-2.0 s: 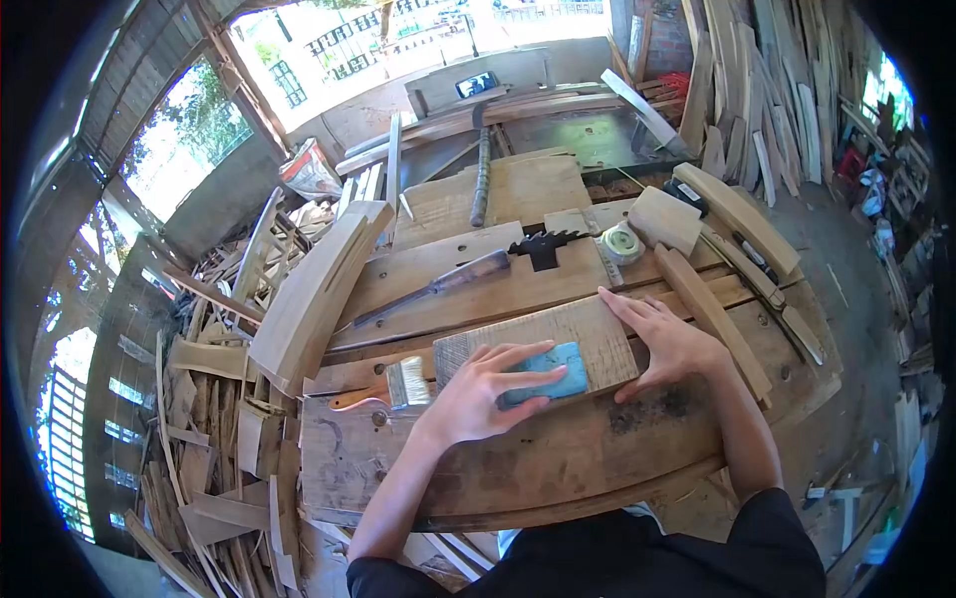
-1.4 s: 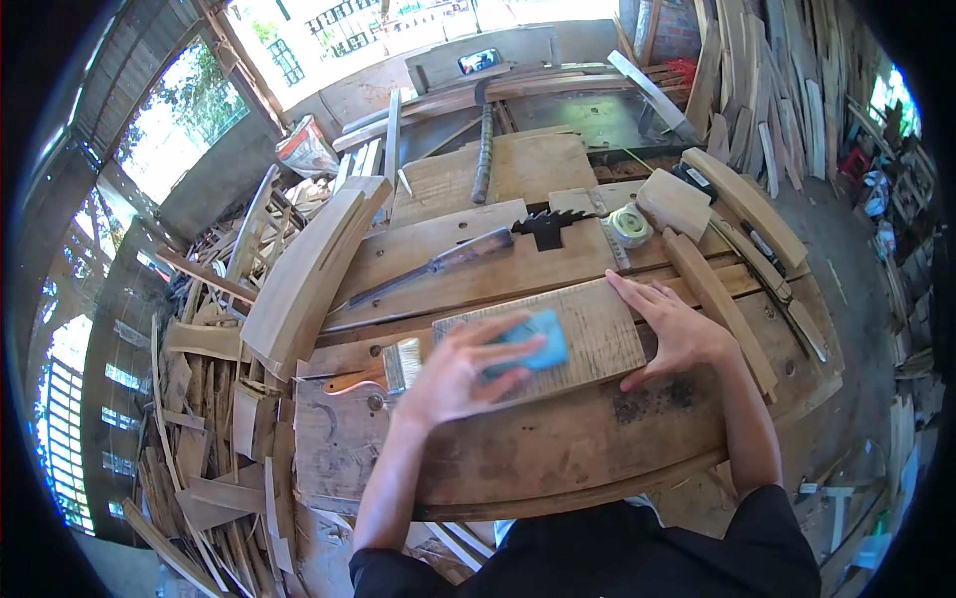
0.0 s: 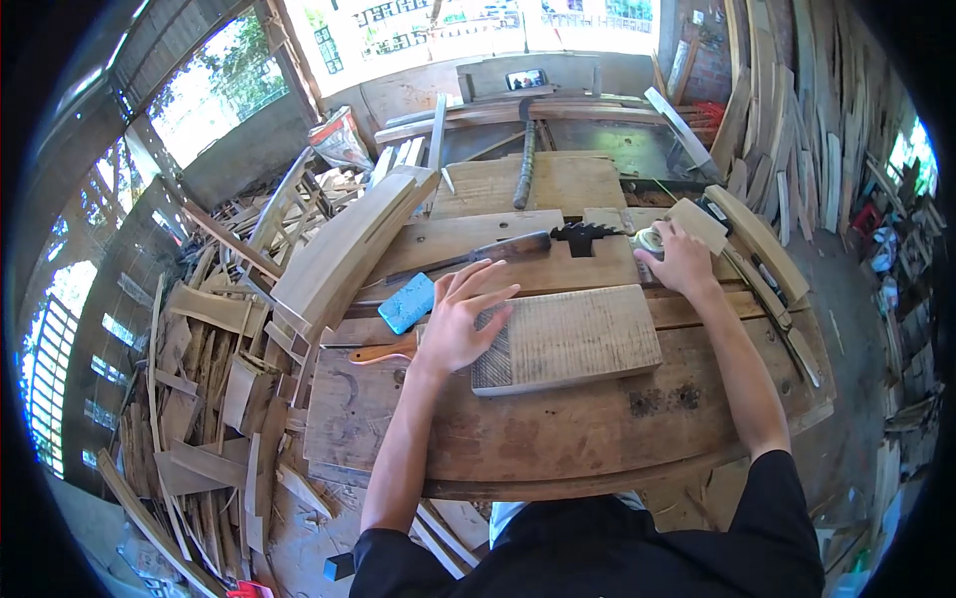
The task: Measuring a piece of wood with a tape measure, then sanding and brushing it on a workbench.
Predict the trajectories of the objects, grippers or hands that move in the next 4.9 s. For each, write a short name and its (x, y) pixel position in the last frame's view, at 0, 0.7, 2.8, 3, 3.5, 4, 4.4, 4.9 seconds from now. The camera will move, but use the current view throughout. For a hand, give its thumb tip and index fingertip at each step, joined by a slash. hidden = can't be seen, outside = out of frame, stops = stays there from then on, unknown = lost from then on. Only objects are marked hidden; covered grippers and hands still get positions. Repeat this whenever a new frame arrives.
yellow-green tape measure: (650, 242) (624, 325) (603, 350) (604, 349) (645, 313) (670, 281) stops
left hand: (505, 312)/(517, 286) (582, 361)/(584, 333) (527, 315)/(524, 295) (546, 335)/(550, 325) (469, 303)/(468, 298) (436, 303)/(434, 306) (456, 318)/(449, 326) (470, 314)/(460, 326)
right hand: (638, 254)/(656, 226) (641, 300)/(604, 314) (582, 368)/(578, 330) (581, 370)/(577, 335) (621, 336)/(617, 304) (652, 284)/(669, 253) (646, 288)/(661, 266) (647, 289)/(658, 269)

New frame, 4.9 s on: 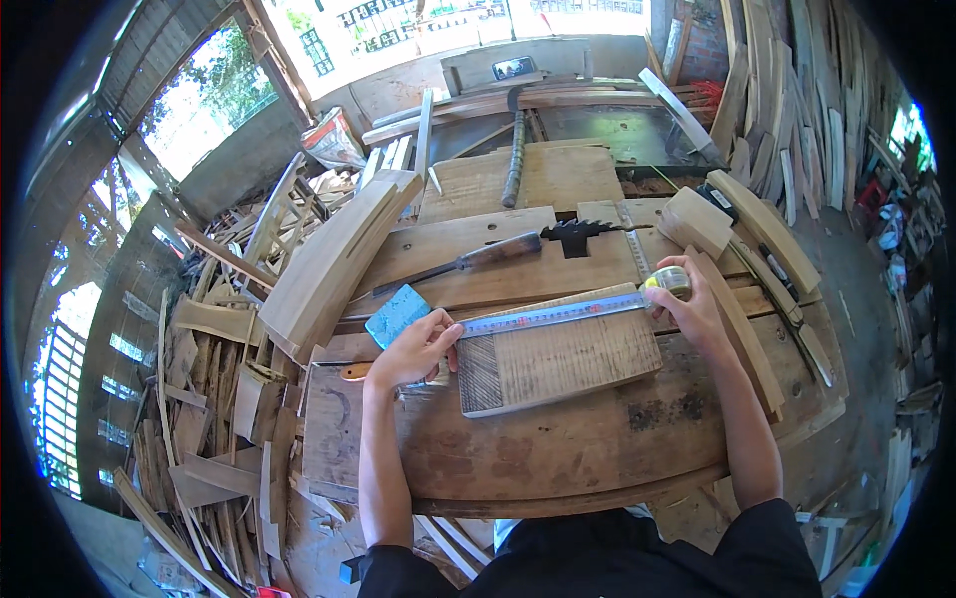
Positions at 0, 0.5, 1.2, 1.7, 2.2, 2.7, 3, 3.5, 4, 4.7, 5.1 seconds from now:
yellow-green tape measure: (668, 284) (666, 285) (669, 287) (685, 332) (682, 323) (674, 301) (670, 291) (659, 277) stops
left hand: (461, 325)/(452, 337) (461, 323)/(453, 337) (460, 333)/(448, 347) (459, 399)/(447, 404) (460, 395)/(444, 402) (465, 395)/(446, 404) (454, 369)/(443, 378) (455, 343)/(446, 348) (453, 315)/(446, 310) (458, 314)/(454, 307) (460, 312)/(455, 307)
right hand: (648, 290)/(659, 267) (646, 291)/(659, 268) (648, 294)/(662, 271) (673, 354)/(671, 332) (670, 352)/(668, 327) (661, 316)/(665, 290) (657, 305)/(664, 273) (647, 297)/(660, 266) stops

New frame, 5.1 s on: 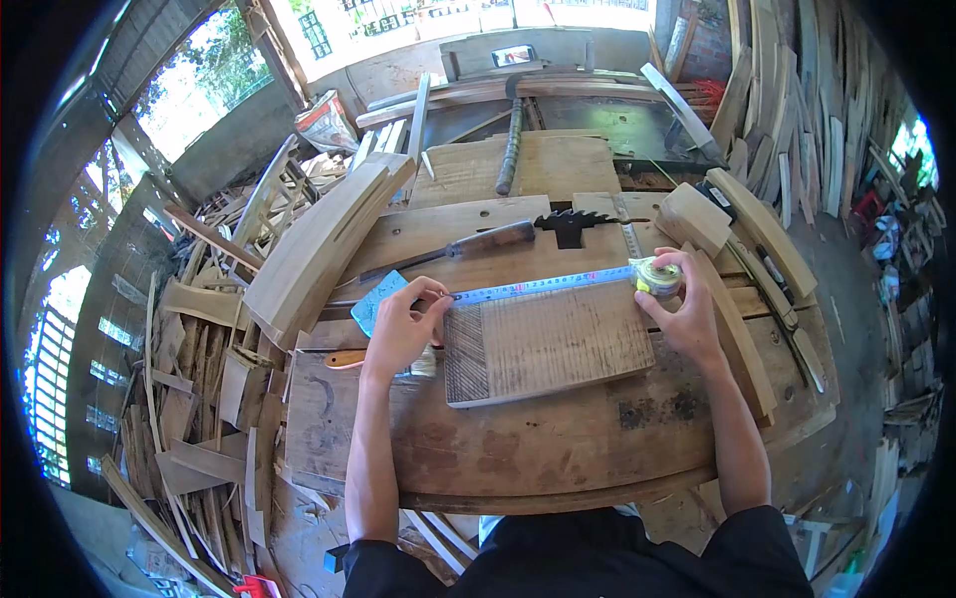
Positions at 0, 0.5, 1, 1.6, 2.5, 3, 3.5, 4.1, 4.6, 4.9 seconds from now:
yellow-green tape measure: (657, 277) (679, 275) (703, 283) (673, 307) (682, 326) stops
left hand: (449, 301)/(444, 295) (422, 330)/(419, 336) (418, 375)/(416, 379) (448, 371)/(439, 378) (446, 388)/(438, 394) stops
right hand: (642, 295)/(658, 266) (669, 290)/(680, 257) (689, 284)/(697, 277) (656, 314)/(664, 305) (666, 339)/(670, 329) (665, 341)/(665, 329) stops

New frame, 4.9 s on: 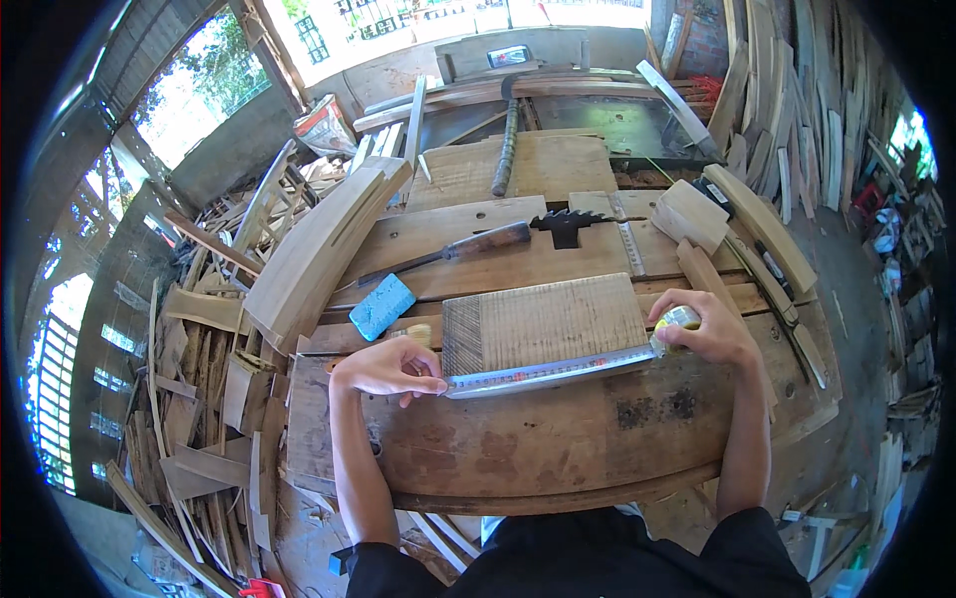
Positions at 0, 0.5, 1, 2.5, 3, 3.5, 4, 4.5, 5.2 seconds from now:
yellow-green tape measure: (675, 324) (656, 275) stops
right hand: (662, 334)/(663, 322) (650, 289)/(660, 257) (647, 292)/(656, 256) (651, 286)/(661, 236) (651, 287)/(660, 238) (651, 288)/(660, 239) (649, 289)/(657, 244) (651, 288)/(657, 248) (636, 292)/(655, 253)

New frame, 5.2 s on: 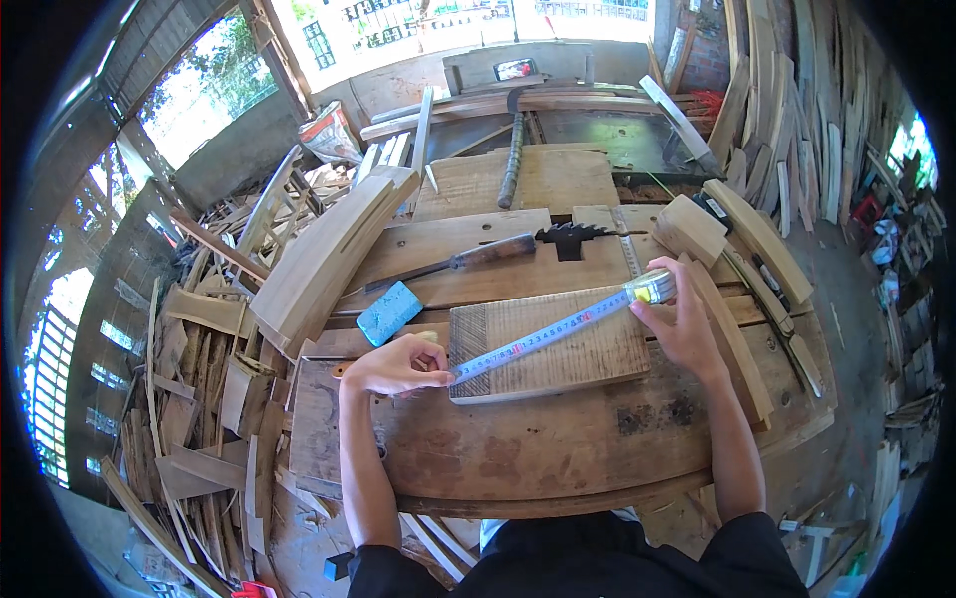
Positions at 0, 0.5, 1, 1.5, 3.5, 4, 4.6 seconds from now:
yellow-green tape measure: (651, 289) (653, 289) (673, 323) (678, 336) (677, 356) stops
left hand: (455, 381)/(441, 385) (456, 381)/(442, 385) (438, 315)/(438, 326) (433, 301)/(432, 312) (451, 309)/(445, 313) stops
right hand: (637, 304)/(656, 266) (637, 305)/(657, 268) (647, 329)/(684, 314) (657, 350)/(679, 338) (664, 387)/(657, 368) stops

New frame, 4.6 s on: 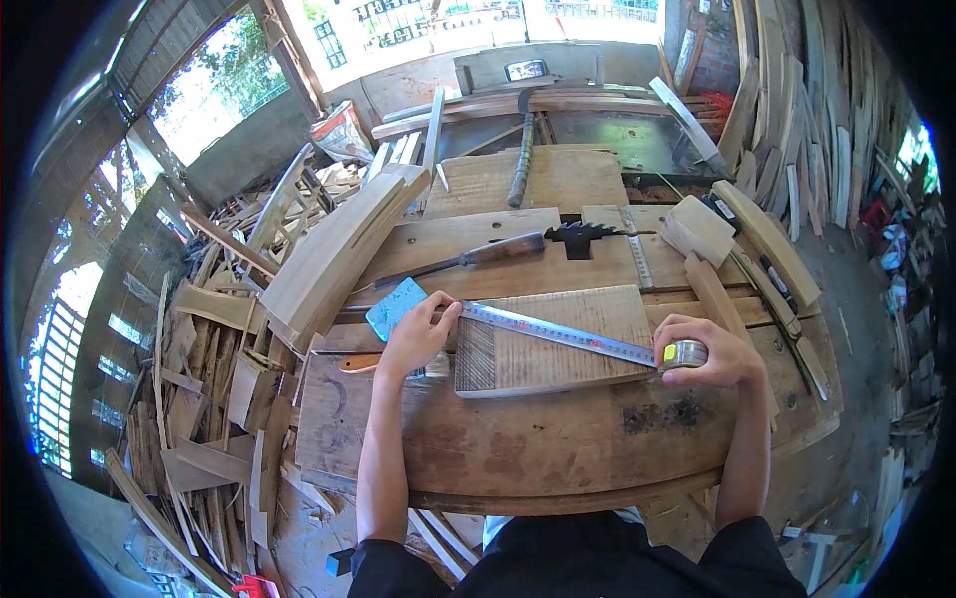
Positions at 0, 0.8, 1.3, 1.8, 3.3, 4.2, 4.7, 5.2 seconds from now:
yellow-green tape measure: (683, 354) (684, 355) (682, 355) (683, 354) (682, 354) (667, 318) (677, 301) (657, 277)
left hand: (458, 305)/(455, 310) (458, 306)/(456, 310) (457, 305)/(454, 310) (458, 306)/(455, 311) (458, 307)/(455, 311) (468, 304)/(463, 311) (499, 320)/(489, 298) (460, 302)/(451, 279)

